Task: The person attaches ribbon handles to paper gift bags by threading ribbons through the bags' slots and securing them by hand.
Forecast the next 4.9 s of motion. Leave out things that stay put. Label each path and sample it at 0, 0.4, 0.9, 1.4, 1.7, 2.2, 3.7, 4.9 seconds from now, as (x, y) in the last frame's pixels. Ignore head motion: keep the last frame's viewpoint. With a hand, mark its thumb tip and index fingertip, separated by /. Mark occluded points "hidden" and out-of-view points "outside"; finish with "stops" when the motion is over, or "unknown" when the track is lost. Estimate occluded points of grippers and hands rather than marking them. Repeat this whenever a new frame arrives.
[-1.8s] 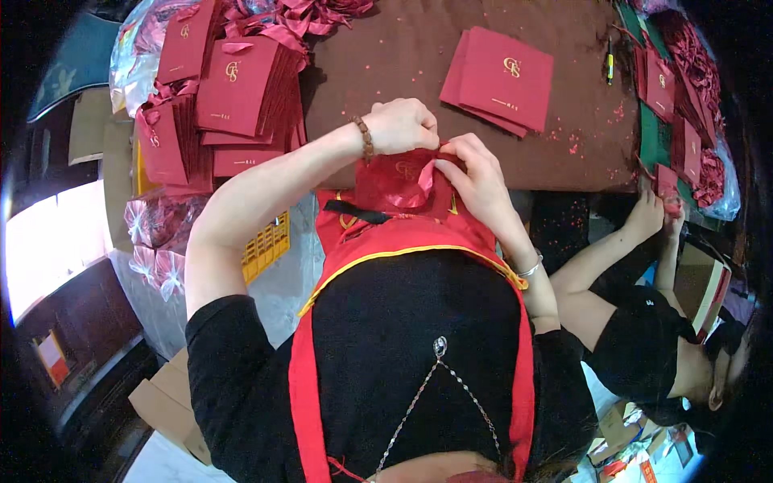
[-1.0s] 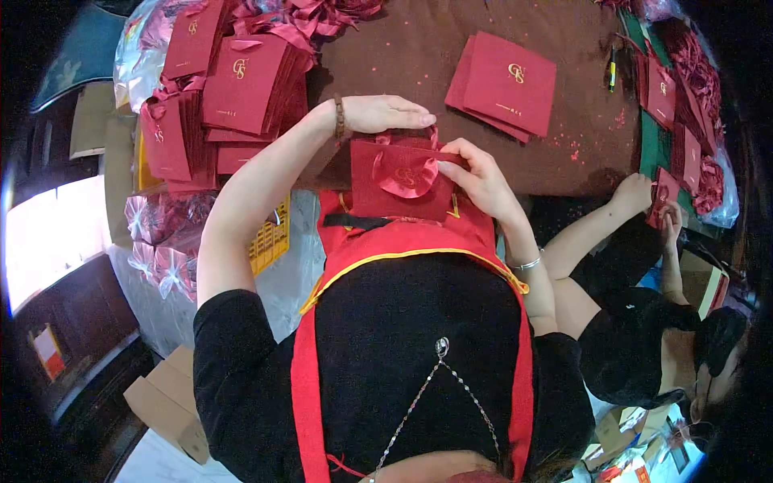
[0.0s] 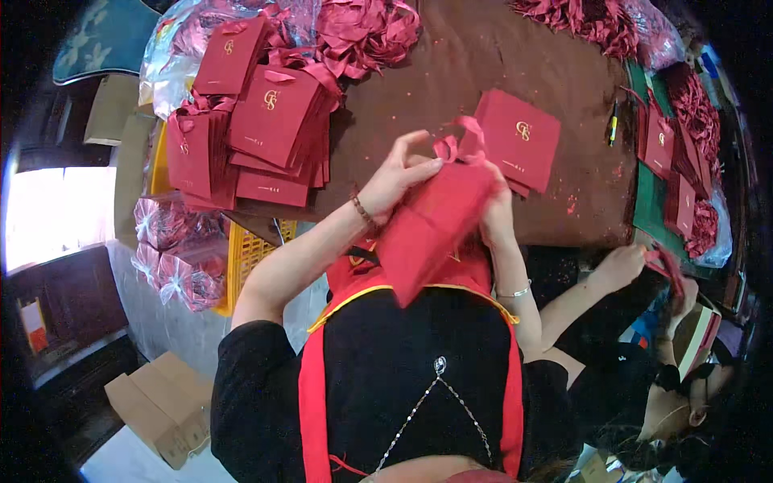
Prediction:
red paper gift bag with gold logo: (437, 227) (422, 197) (418, 205) (417, 209) (420, 213) (422, 215) (423, 227) (404, 222)
pink satin ribbon: (459, 141) (423, 128) (434, 133) (432, 130) (434, 133) (434, 134) (432, 140) (433, 156)
pink satin ribbon: hidden hidden (374, 87) (358, 113) (388, 123) (391, 121) (393, 131) (386, 203)
left hand: (436, 161)/(424, 140) (384, 85)/(388, 76) (416, 136)/(417, 130) (378, 167)/(378, 166) (401, 178)/(402, 172) (408, 172)/(405, 167) (412, 192)/(417, 183) (398, 190)/(397, 189)
right hand: (472, 181)/(472, 165) (469, 189)/(475, 184) (430, 174)/(432, 153) (427, 175)/(428, 165) (430, 176)/(428, 168) (424, 185)/(420, 168) (426, 191)/(416, 174) (410, 203)/(414, 186)

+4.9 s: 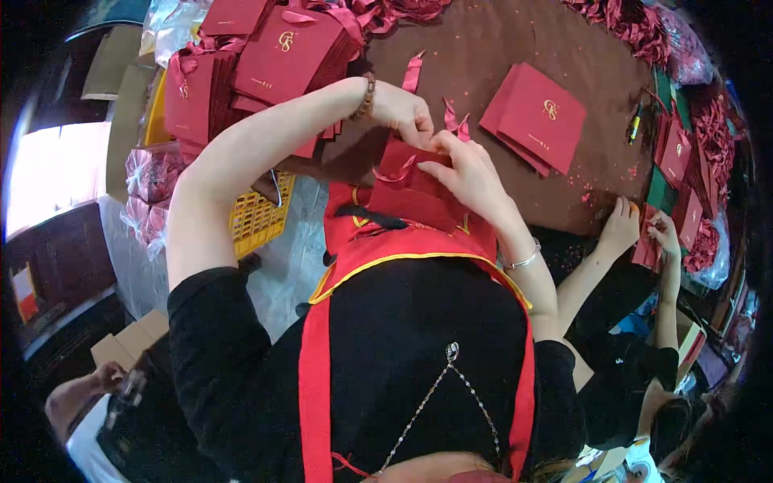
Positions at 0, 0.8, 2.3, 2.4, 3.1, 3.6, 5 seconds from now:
red paper gift bag with gold logo: (417, 185) (423, 175) (431, 190) (431, 190) (433, 194) (429, 194) (414, 190)
pink satin ribbon: (455, 121) (460, 104) (452, 115) (452, 115) (455, 117) (455, 119) (452, 138)
pink satin ribbon: (399, 163) (421, 125) (397, 149) (397, 148) (398, 149) (422, 124) (420, 143)
left hand: (414, 151)/(411, 150) (434, 56)/(422, 39) (450, 159)/(447, 159) (450, 158)/(447, 158) (450, 161)/(458, 155) (444, 163)/(447, 146) (453, 121)/(446, 126)
right hand: (427, 165)/(433, 148) (449, 166)/(467, 133) (461, 171)/(465, 162) (461, 172)/(465, 162) (461, 172)/(467, 163) (458, 175)/(463, 164) (444, 178)/(451, 167)

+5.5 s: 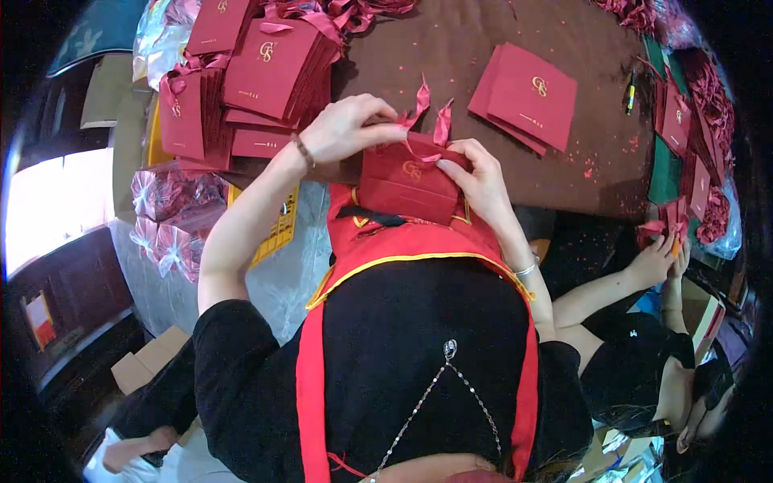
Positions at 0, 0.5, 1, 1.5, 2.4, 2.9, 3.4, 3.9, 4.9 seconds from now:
red paper gift bag with gold logo: (409, 180) (417, 177) (411, 183) (404, 186) (413, 162) (265, 76) (269, 58) stops
red paper gift bag with gold logo: (533, 97) (533, 97) (533, 97) (533, 97) (533, 97) (533, 97) (533, 97) (517, 84) (463, 176)
small stack of flat red gift bags: (523, 100) (523, 100) (523, 100) (523, 100) (523, 100) (523, 100) (523, 100) (511, 96) (470, 89)
pink satin ribbon: (443, 123) (442, 122) (434, 128) (424, 126) (443, 74) (303, 29) hidden hidden hidden
pink satin ribbon: (417, 142) (417, 186) (392, 192) (391, 136) (447, 120) (288, 29) hidden hidden hidden
left hand: (399, 134)/(393, 119) (405, 203)/(394, 183) (424, 104)/(422, 97) (442, 91)/(422, 95) (405, 177)/(402, 93) (302, 73)/(313, 34) (437, 88)/(437, 72) (486, 102)/(476, 80) (434, 175)/(428, 160)
right hand: (442, 164)/(447, 154) (444, 165)/(450, 155) (442, 167)/(447, 157) (431, 179)/(446, 131) (464, 137)/(473, 122) (447, 138)/(446, 127) (597, 132)/(605, 129) (543, 115)/(553, 101) (479, 144)/(484, 130)

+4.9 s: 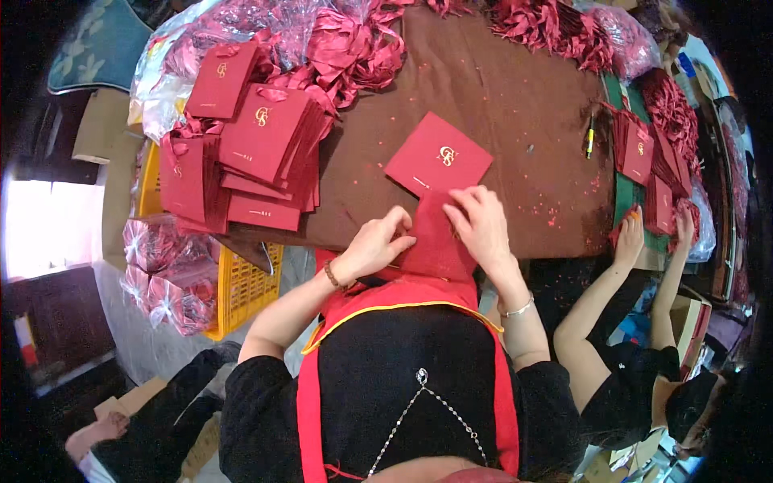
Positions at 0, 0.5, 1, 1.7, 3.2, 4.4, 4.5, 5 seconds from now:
red paper gift bag with gold logo: (437, 239) (431, 248) (434, 247) (432, 262) stops
pink satin ribbon: hidden hidden (364, 132) (360, 140) (348, 144) (357, 142) stops
left hand: (411, 239)/(406, 226) (394, 98)/(385, 80) (381, 179)/(376, 177) (365, 190)/(366, 190) (373, 175)/(376, 160) (377, 186)/(381, 176) (382, 180)/(389, 171) (408, 183)/(416, 168)
right hand: (450, 208)/(454, 195) (435, 220)/(448, 214) (439, 219)/(451, 208) (387, 159)/(374, 153) (403, 212)/(419, 210) (378, 210)/(387, 200) (379, 210)/(389, 201) (403, 204)/(403, 198)

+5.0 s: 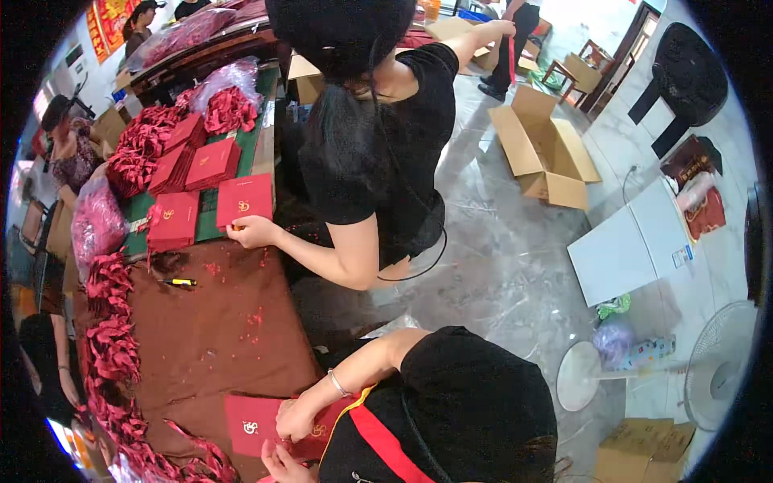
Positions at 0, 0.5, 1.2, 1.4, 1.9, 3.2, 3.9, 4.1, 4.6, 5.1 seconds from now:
red paper gift bag with gold logo: (320, 432) (320, 432) (309, 452) (312, 454) (308, 449) (313, 446) (317, 442) stops
pink satin ribbon: (266, 482) outside (276, 474) (278, 473) (271, 471) (279, 472) stops
left hand: (279, 446)/(266, 440) (299, 472)/(290, 469) (306, 457)/(300, 458) (306, 461)/(304, 462) (298, 450)/(299, 451) (312, 459)/(309, 459) (306, 446)/(303, 447) stops
right hand: (299, 440)/(295, 437) (303, 457)/(303, 455) (295, 441)/(295, 438) (300, 439)/(296, 436) (296, 433)/(292, 436) (299, 431)/(293, 429) (302, 432)/(295, 430) (302, 430)/(295, 427) (305, 434)/(299, 431) (305, 437)/(300, 432)

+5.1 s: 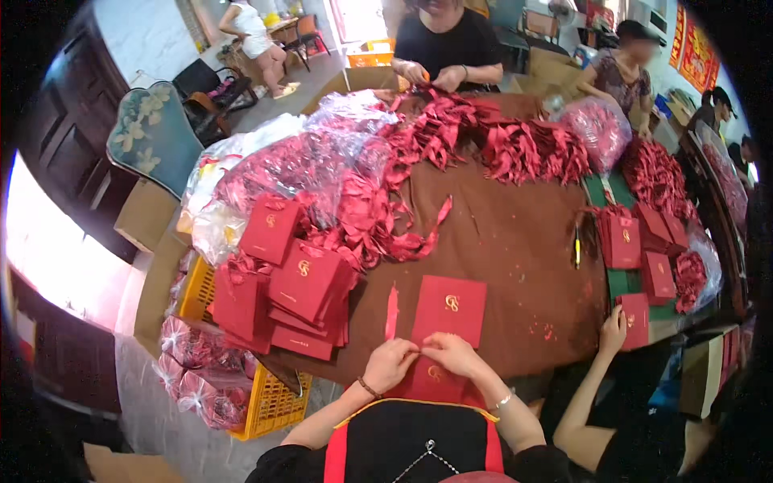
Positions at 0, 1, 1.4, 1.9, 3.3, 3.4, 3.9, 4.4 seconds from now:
pink satin ribbon: (393, 314) (389, 313) (391, 314) (393, 316) (395, 310) (395, 313) (396, 360) (404, 360)
left hand: (416, 355)/(414, 350) (406, 349)/(405, 347) (412, 350)/(410, 345) (425, 351)/(420, 349) (425, 354)/(425, 347) (428, 356)/(426, 349) (422, 348)/(424, 350) (433, 322)/(432, 326)
right hand: (423, 351)/(424, 344) (435, 351)/(432, 344) (438, 353)/(434, 348) (436, 354)/(432, 346) (435, 352)/(431, 340) (437, 352)/(434, 341) (432, 362)/(438, 350) (433, 363)/(435, 352)

